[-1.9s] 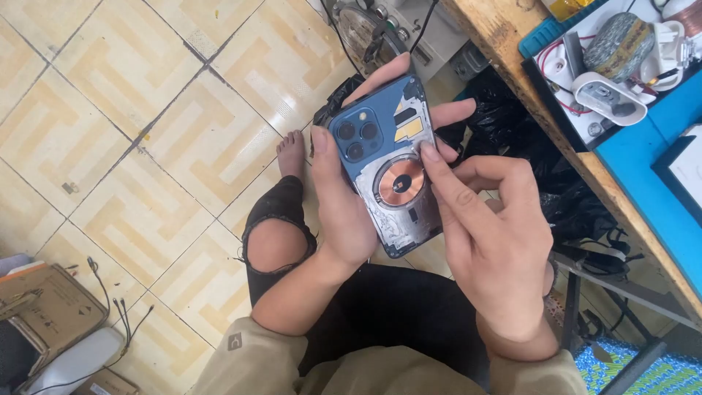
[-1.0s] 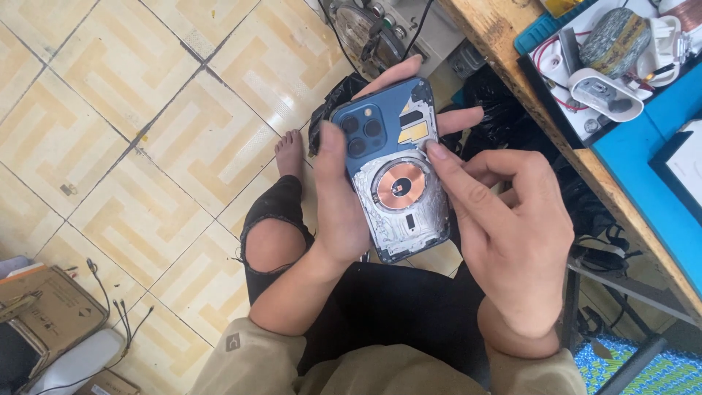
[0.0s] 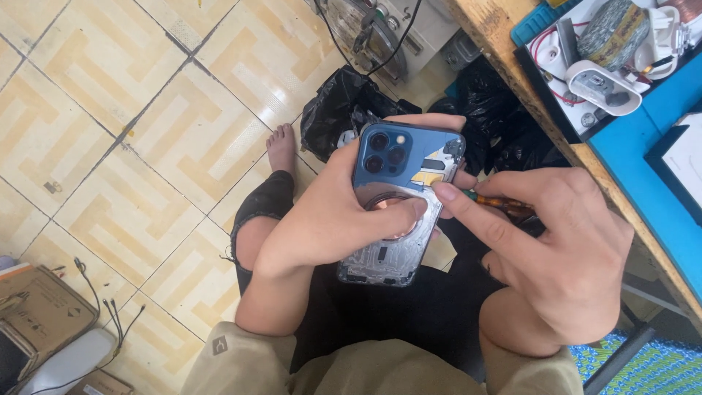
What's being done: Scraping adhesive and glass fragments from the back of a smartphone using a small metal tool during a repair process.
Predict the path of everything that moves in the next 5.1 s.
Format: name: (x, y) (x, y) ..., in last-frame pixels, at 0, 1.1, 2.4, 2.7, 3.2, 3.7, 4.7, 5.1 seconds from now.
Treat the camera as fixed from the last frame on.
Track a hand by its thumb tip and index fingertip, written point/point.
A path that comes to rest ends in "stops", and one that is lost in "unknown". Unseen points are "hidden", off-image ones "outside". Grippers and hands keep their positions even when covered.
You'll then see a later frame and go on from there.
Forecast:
blue smartphone with exposed back: (397, 203) (383, 201) (384, 196) (389, 187) (388, 171) (393, 168) (401, 162) (400, 164)
small metal tool with orange and green handle: (496, 203) (476, 194) (477, 193) (476, 195) (474, 198) (471, 200) (460, 185) (456, 182)
left hand: (423, 207)/(458, 128) (410, 199)/(443, 134) (412, 196)/(438, 128) (418, 191)/(446, 115) (410, 179)/(431, 101) (414, 173)/(440, 102) (416, 169)/(442, 95) (413, 168)/(439, 92)
right hand: (490, 197)/(448, 189) (459, 192)/(429, 184) (466, 184)/(428, 177) (462, 178)/(432, 161) (418, 162)/(425, 160) (420, 159)/(428, 160) (432, 154)/(434, 156) (429, 154)/(432, 152)

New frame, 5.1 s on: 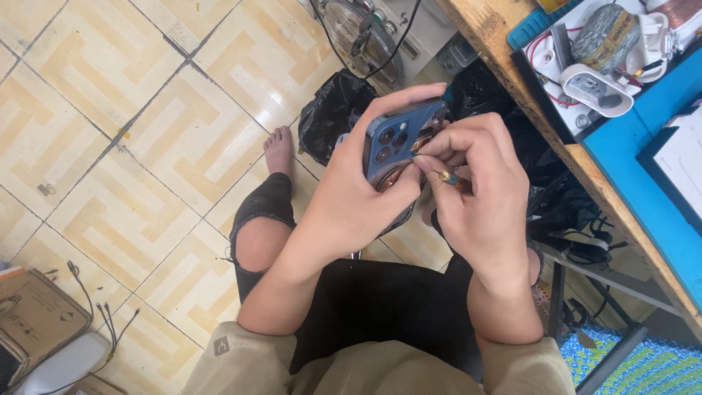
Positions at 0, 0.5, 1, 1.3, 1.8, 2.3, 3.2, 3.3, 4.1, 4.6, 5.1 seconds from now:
blue smartphone with exposed back: (400, 162) (395, 165) (395, 163) (384, 160) (378, 158) (377, 159) (378, 162) (380, 162) (380, 167) (359, 161) (334, 151)
small metal tool with orange and green handle: (454, 181) (447, 179) (445, 173) (429, 165) (421, 163) (416, 162) (435, 164) (439, 165) (457, 165) (518, 162) (449, 123)
left hand: (414, 167)/(438, 93) (407, 168)/(434, 92) (412, 163)/(435, 89) (408, 156)/(419, 84) (400, 157)/(410, 82) (397, 157)/(406, 81) (398, 158)/(416, 82) (399, 158)/(418, 82) (403, 163)/(419, 87) (388, 154)/(390, 71) (362, 147)/(354, 57)
right hand: (428, 154)/(432, 152) (424, 151)/(428, 151) (423, 148)/(425, 148) (419, 145)/(416, 140) (416, 148)/(411, 141) (415, 150)/(411, 138) (411, 137)/(418, 138) (413, 136)/(419, 137) (421, 142)/(424, 144) (458, 132)/(462, 137) (428, 121)/(425, 133)

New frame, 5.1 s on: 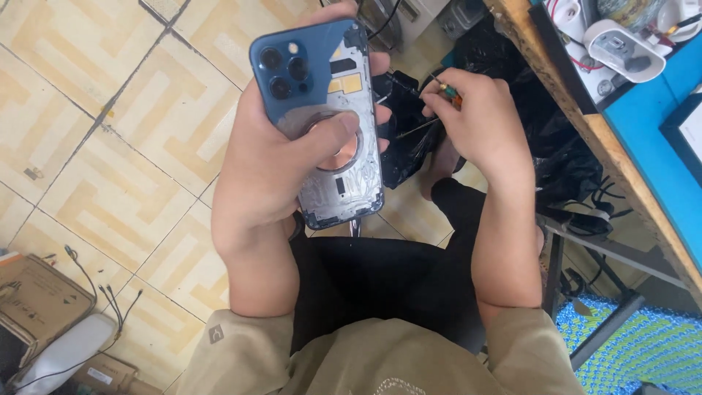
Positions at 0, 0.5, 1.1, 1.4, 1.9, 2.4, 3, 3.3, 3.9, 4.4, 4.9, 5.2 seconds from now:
blue smartphone with exposed back: (326, 126) (360, 167) (371, 171) (373, 170) (378, 167) (373, 161) (376, 153) (374, 151) (340, 137) (374, 165) (383, 166) (381, 166)
small metal tool with orange and green handle: (451, 94) (511, 135) hidden hidden hidden hidden hidden hidden hidden hidden hidden hidden
left hand: (357, 121)/(345, 16) (394, 168)/(412, 64) (403, 169)/(431, 68) (408, 166)/(430, 69) (408, 161)/(432, 64) (405, 156)/(428, 58) (406, 146)/(425, 51) (400, 141)/(422, 50) (367, 133)/(378, 26) (407, 168)/(435, 69) (418, 171)/(450, 81) (420, 172)/(450, 84)
right hand: (428, 92)/(425, 105) (525, 144)/(518, 93) (469, 130)/(438, 109) (459, 129)/(438, 106) (460, 123)/(435, 102) (455, 119)/(429, 95) (449, 108)/(424, 84) (436, 111)/(414, 70) (488, 140)/(456, 85) (489, 125)/(473, 93) (485, 127)/(475, 99) (481, 131)/(464, 103)

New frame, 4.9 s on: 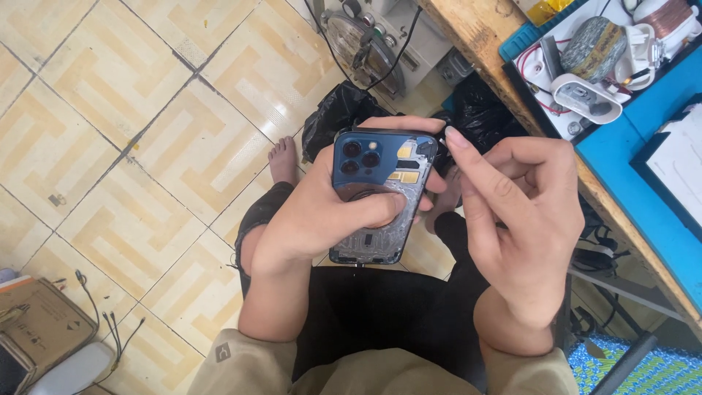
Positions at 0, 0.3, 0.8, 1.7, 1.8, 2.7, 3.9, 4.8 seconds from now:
blue smartphone with exposed back: (380, 195) (378, 195) (377, 194) (385, 180) (385, 180) (382, 179) (373, 187) (352, 197)
small metal tool with orange and green handle: hidden hidden hidden hidden hidden hidden (439, 138) (462, 141)
left hand: (409, 200)/(435, 125) (411, 201)/(436, 128) (418, 194)/(434, 127) (421, 161)/(431, 107) (417, 155)/(433, 118) (413, 150)/(426, 111) (403, 158)/(418, 144) (325, 138)/(407, 106)
right hand: (468, 163)/(457, 140) (466, 166)/(448, 143) (460, 169)/(442, 142) (442, 148)/(438, 120) (434, 146)/(437, 119) (434, 144)/(431, 114) (440, 146)/(431, 106) (436, 149)/(442, 154)

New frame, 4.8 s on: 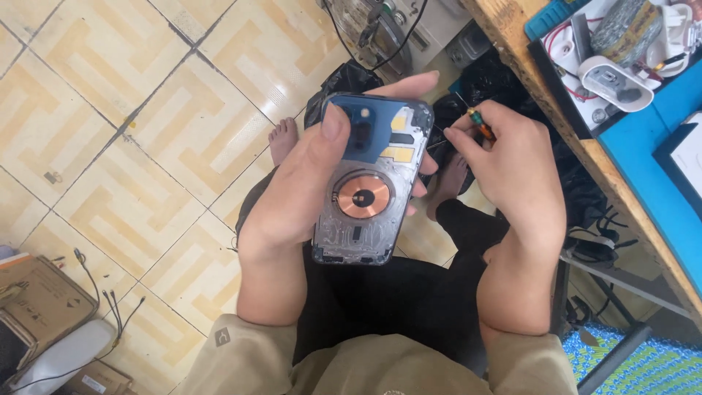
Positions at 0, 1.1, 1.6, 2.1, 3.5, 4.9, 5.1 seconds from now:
blue smartphone with exposed back: (367, 181) (384, 196) (385, 196) (385, 195) (383, 186) (369, 176) (365, 174)
small metal tool with orange and green handle: (479, 123) hidden hidden hidden hidden (461, 139) (491, 145)
left hand: (343, 114)/(429, 81) (353, 105)/(406, 137) (347, 104)/(411, 135) (356, 106)/(338, 115) (357, 96)/(365, 98) (359, 88)/(288, 108) (352, 83)/(431, 100)
right hand: (450, 131)/(457, 137) (477, 151)/(463, 133) (467, 157)/(458, 140) (475, 153)/(453, 138) (479, 147)/(448, 126) (472, 142)/(447, 112) (498, 148)/(479, 109)

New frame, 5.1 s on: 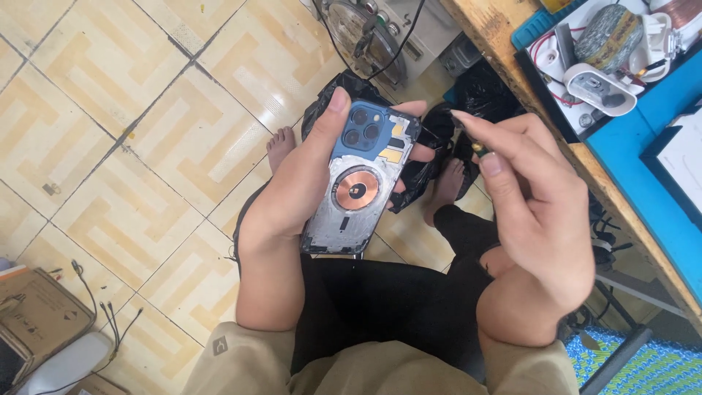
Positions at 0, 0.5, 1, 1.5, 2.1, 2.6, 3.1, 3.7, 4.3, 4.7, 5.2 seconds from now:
blue smartphone with exposed back: (359, 180) (357, 198) (376, 215) (378, 217) (380, 214) (367, 214) (371, 226) (381, 244) (385, 235) (383, 233) (382, 229)
small metal tool with orange and green handle: (479, 150) (497, 138) hidden hidden hidden (523, 191) (541, 162) hidden hidden hidden hidden
left hand: (344, 93)/(421, 108) (338, 106)/(375, 133) (369, 129)/(273, 144) (371, 129)/(347, 158) (377, 128)/(429, 200) (358, 120)/(451, 153) (372, 125)/(376, 172) (390, 160)/(454, 243) (392, 155)/(447, 233) (392, 151)/(448, 228) (387, 146)/(440, 224)
right hand: (485, 154)/(466, 116) (494, 146)/(482, 109) (473, 176)/(446, 154) (470, 171)/(442, 153) (479, 167)/(434, 156) (507, 205)/(505, 155) (551, 164)/(533, 126) (489, 204)/(464, 187) (476, 192)/(458, 177) (473, 191)/(454, 173) (469, 189)/(449, 166)

